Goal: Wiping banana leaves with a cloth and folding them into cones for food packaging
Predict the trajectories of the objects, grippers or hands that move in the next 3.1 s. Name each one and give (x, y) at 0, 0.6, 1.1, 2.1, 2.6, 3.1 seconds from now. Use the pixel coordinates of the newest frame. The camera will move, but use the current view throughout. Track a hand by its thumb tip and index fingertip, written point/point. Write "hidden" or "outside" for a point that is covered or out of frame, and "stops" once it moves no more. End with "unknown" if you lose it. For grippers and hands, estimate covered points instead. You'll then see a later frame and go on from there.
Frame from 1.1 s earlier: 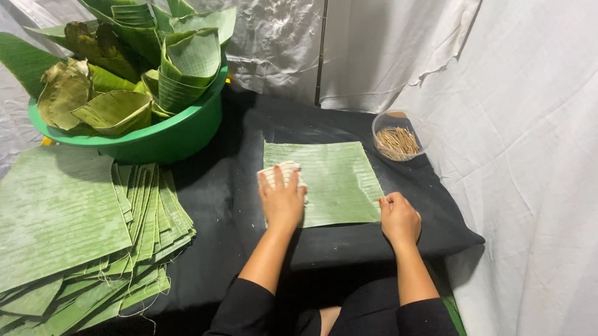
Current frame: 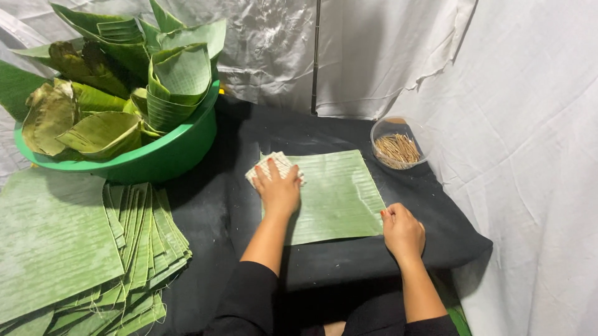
white checked cloth: (274, 174) (324, 169) (273, 159) (268, 167) (337, 201) (283, 215)
left hand: (300, 181)/(296, 169) (350, 185)/(347, 171) (294, 168)/(291, 161) (292, 171)/(286, 165) (369, 219)/(361, 199) (319, 228)/(308, 209)

